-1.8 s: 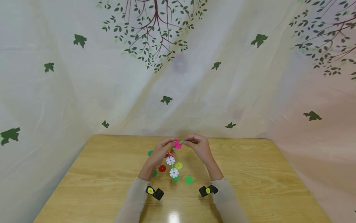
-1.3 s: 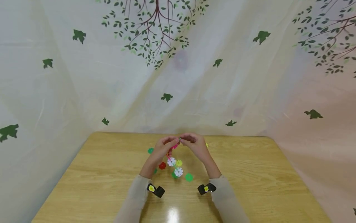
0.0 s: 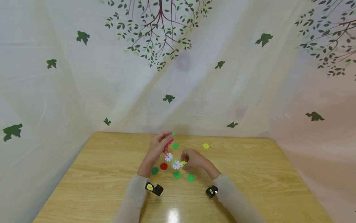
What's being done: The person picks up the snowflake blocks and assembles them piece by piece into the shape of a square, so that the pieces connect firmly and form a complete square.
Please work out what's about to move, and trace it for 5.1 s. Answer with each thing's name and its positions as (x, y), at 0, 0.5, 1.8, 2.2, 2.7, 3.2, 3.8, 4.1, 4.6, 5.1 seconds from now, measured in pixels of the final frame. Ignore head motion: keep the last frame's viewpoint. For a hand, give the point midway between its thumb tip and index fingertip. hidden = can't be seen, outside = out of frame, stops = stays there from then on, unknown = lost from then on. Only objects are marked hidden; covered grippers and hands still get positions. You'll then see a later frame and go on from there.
multicolored snowflake block assembly: (168, 152) (170, 154) (173, 155) (172, 156) (170, 157) (172, 158) (171, 159) (168, 155) (170, 152) (176, 153)
yellow snowflake block: (183, 164) (189, 141) (184, 136) (183, 137) (183, 140) (182, 141) (181, 143) (175, 137) (172, 134) (174, 136)
green snowflake block: (191, 178) (191, 178) (191, 178) (191, 178) (191, 178) (191, 178) (191, 178) (191, 178) (192, 174) (199, 172)
left hand: (174, 135) (180, 139) (182, 140) (182, 141) (180, 143) (181, 143) (179, 144) (174, 140) stops
right hand: (183, 165) (188, 141) (184, 134) (184, 134) (184, 139) (184, 139) (187, 148) (190, 172) (192, 173) (200, 171)

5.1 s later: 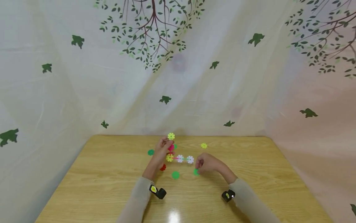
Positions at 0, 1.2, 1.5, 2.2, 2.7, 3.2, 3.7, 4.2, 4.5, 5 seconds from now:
multicolored snowflake block assembly: (174, 154) (178, 155) (177, 155) (178, 159) (179, 160) (178, 160) (179, 159) (177, 158) (175, 157) (172, 156)
yellow snowflake block: (171, 136) (174, 141) (174, 141) (174, 144) (175, 145) (176, 145) (176, 144) (173, 143) (170, 143) (169, 143)
green snowflake block: (196, 172) (187, 144) (182, 141) (181, 144) (180, 144) (180, 144) (180, 143) (178, 143) (176, 143) (175, 143)
right hand: (198, 171) (188, 144) (183, 142) (181, 144) (181, 144) (182, 144) (181, 144) (181, 141) (179, 157) (176, 178)

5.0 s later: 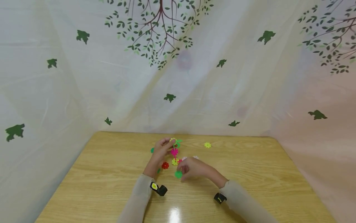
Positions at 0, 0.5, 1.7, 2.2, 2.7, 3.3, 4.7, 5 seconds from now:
green snowflake block: (179, 175) (180, 176) (188, 161) (186, 139) stops
right hand: (180, 177) (179, 178) (188, 160) (187, 138) stops

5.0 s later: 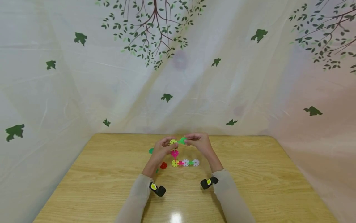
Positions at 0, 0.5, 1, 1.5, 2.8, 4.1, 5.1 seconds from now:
yellow snowflake block: (205, 144) (205, 144) (205, 144) (205, 144) (204, 149) (188, 141) (189, 142)
right hand: (185, 139) (184, 139) (185, 140) (194, 137) (206, 149) (190, 141) (189, 142)

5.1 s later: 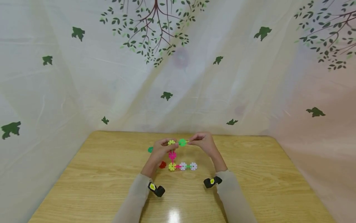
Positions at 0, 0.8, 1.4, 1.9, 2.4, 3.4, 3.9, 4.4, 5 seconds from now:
multicolored snowflake block assembly: (176, 157) (170, 157) (167, 155) (166, 155) (171, 157) stops
yellow snowflake block: (171, 143) (166, 143) (163, 142) (162, 142) (167, 144) stops
green snowflake block: (182, 142) (177, 143) (174, 142) (173, 141) (178, 143) stops
yellow snowflake block: (189, 141) (184, 141) (180, 141) (179, 140) (184, 142) stops
green snowflake block: hidden hidden (175, 145) (175, 145) (187, 150) (191, 140) (190, 141) stops
left hand: (178, 142) (175, 142) (172, 142) (171, 141) (176, 143) (177, 142) stops
right hand: (189, 142) (183, 142) (183, 144) (175, 147) (187, 150) (192, 138) (191, 140) stops

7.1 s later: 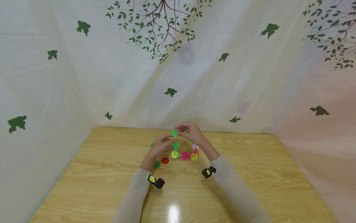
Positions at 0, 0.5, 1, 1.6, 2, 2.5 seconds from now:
multicolored snowflake block assembly: (185, 152) (183, 145) (182, 147) (182, 147) (178, 145) (183, 151)
red snowflake block: (165, 160) (165, 160) (171, 167) (179, 171) (180, 155) (180, 134)
right hand: (177, 132) (167, 163) (169, 169) (179, 173) (180, 155) (181, 135)

